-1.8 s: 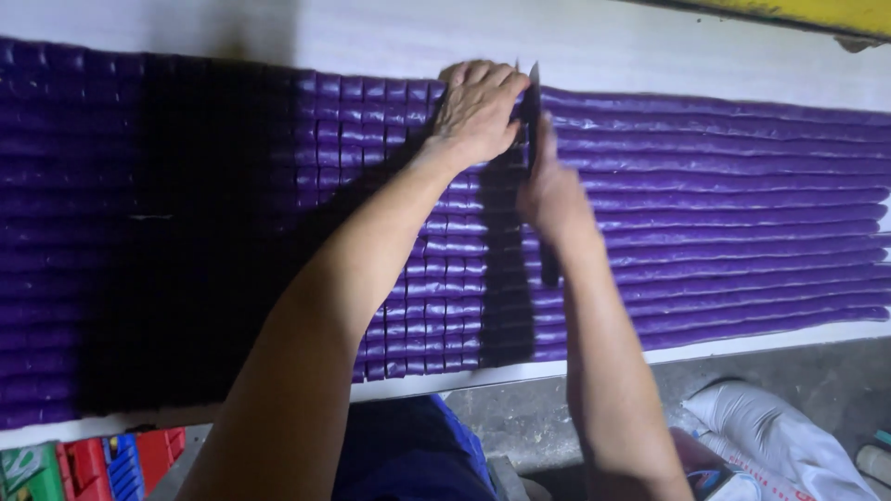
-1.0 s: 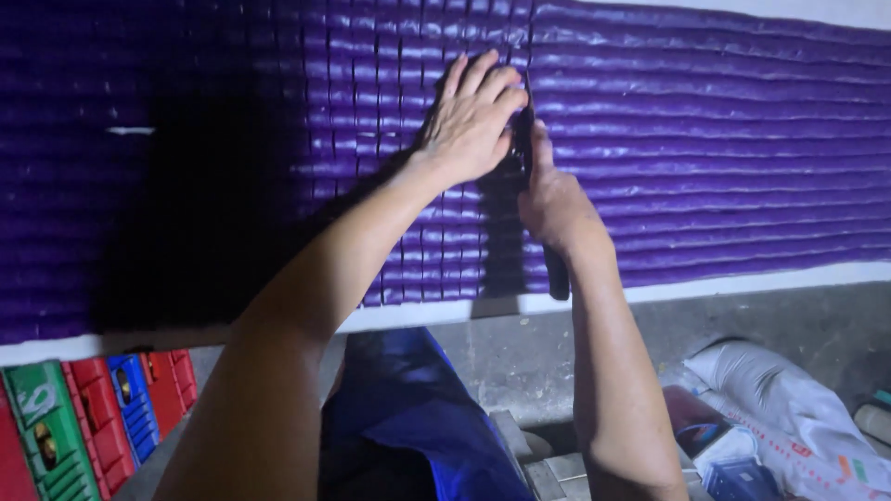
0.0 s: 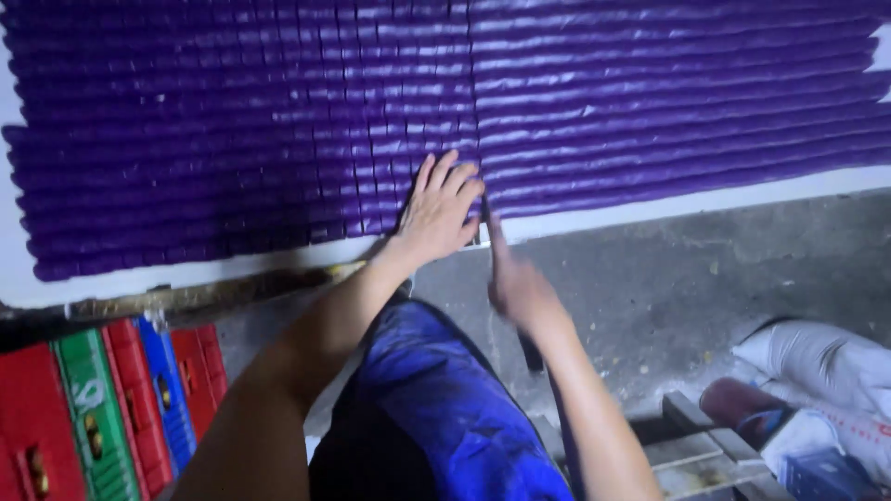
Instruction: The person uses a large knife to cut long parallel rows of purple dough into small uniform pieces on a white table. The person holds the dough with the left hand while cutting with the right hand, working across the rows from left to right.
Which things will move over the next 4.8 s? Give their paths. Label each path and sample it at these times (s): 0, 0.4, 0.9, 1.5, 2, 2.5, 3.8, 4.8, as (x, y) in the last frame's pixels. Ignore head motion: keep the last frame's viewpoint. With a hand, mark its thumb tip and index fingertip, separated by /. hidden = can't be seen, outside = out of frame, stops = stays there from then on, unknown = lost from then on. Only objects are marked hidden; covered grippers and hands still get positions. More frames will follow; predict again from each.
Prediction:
large knife with black handle: (507, 276) (555, 141) (497, 21) outside (507, 85) (515, 171) (558, 182) (515, 35)
left hand: (473, 222)/(480, 189) (477, 220)/(479, 189) (450, 48)/(449, 17) outside (487, 14)/outside (487, 75)/(494, 42) (487, 218)/(496, 187) outside
right hand: (497, 282)/(494, 221) (529, 179)/(565, 91) (485, 57)/outside outside (501, 91)/(500, 32) (512, 180)/(507, 115) (548, 203)/(570, 134) (512, 56)/outside

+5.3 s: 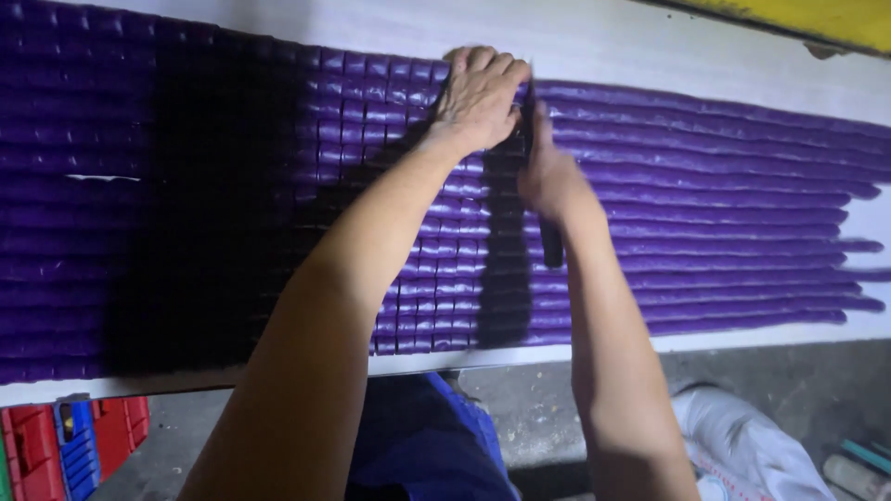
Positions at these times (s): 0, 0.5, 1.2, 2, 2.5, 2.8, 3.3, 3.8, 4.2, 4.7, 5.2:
large knife with black handle: (537, 163) (536, 228) (521, 367) (617, 398) (553, 164) (547, 163) (554, 140) (548, 237) (536, 317) (536, 388) (603, 355)
left hand: (519, 113)/(524, 76) (506, 182)/(523, 150) (504, 250)/(512, 223) (510, 340)/(521, 298) (488, 226)/(495, 186) (520, 126)/(533, 86) (526, 118)/(540, 80) (518, 202)/(534, 162) (520, 258)/(530, 238) (502, 344)/(520, 316) (501, 351)/(517, 321)
right hand: (529, 177)/(544, 99) (528, 240)/(538, 170) (518, 382)/(523, 320) (586, 426)/(649, 370) (541, 192)/(567, 131) (536, 187)/(565, 123) (550, 148)/(558, 81) (544, 247)/(549, 178) (526, 330)/(533, 268) (530, 396)/(535, 333) (577, 383)/(630, 325)

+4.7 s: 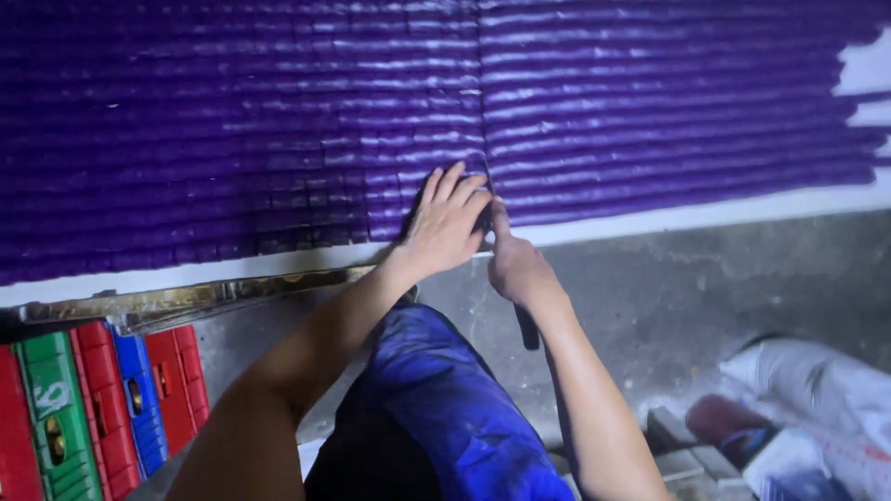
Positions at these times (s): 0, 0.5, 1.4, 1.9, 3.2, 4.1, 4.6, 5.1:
large knife with black handle: (507, 255) (551, 186) (503, 37) (511, 86) (524, 238) (564, 176) (524, 33) (521, 34)
left hand: (478, 233)/(488, 198) (477, 237)/(486, 202) (490, 12)/outside (485, 12)/outside (494, 174)/(500, 144) (504, 150)/(508, 108) (499, 107)/(498, 62) (505, 5)/outside
right hand: (500, 260)/(499, 203) (534, 225)/(567, 146) (504, 67)/outside (509, 100)/(508, 31) (520, 244)/(519, 191) (552, 198)/(575, 129) (513, 64)/outside (521, 57)/outside

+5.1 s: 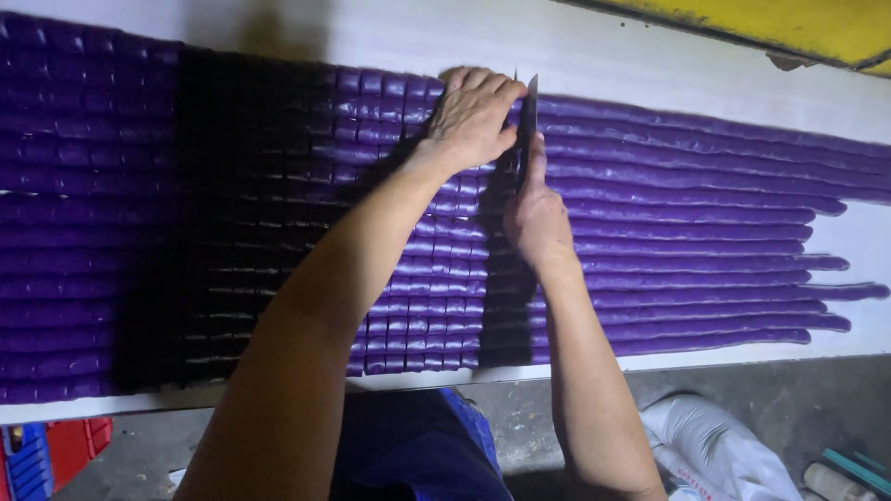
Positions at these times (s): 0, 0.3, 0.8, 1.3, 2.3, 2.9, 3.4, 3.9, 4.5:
large knife with black handle: (528, 178) (535, 147) (533, 239) (522, 328) (585, 424) (547, 168) (547, 179) (548, 235) (538, 323)
left hand: (514, 128)/(523, 92) (494, 127)/(519, 88) (503, 199)/(517, 166) (503, 263)/(515, 241) (483, 354)/(493, 330) (488, 232)/(496, 204) (530, 129)/(536, 93) (529, 126)/(536, 98) (523, 208)/(537, 180)
right hand: (524, 202)/(544, 133) (527, 155)/(540, 90) (524, 250)/(530, 178) (516, 332)/(521, 262) (562, 453)/(611, 387) (534, 198)/(558, 138) (548, 197)/(560, 126) (542, 248)/(545, 179) (532, 332)/(539, 263)

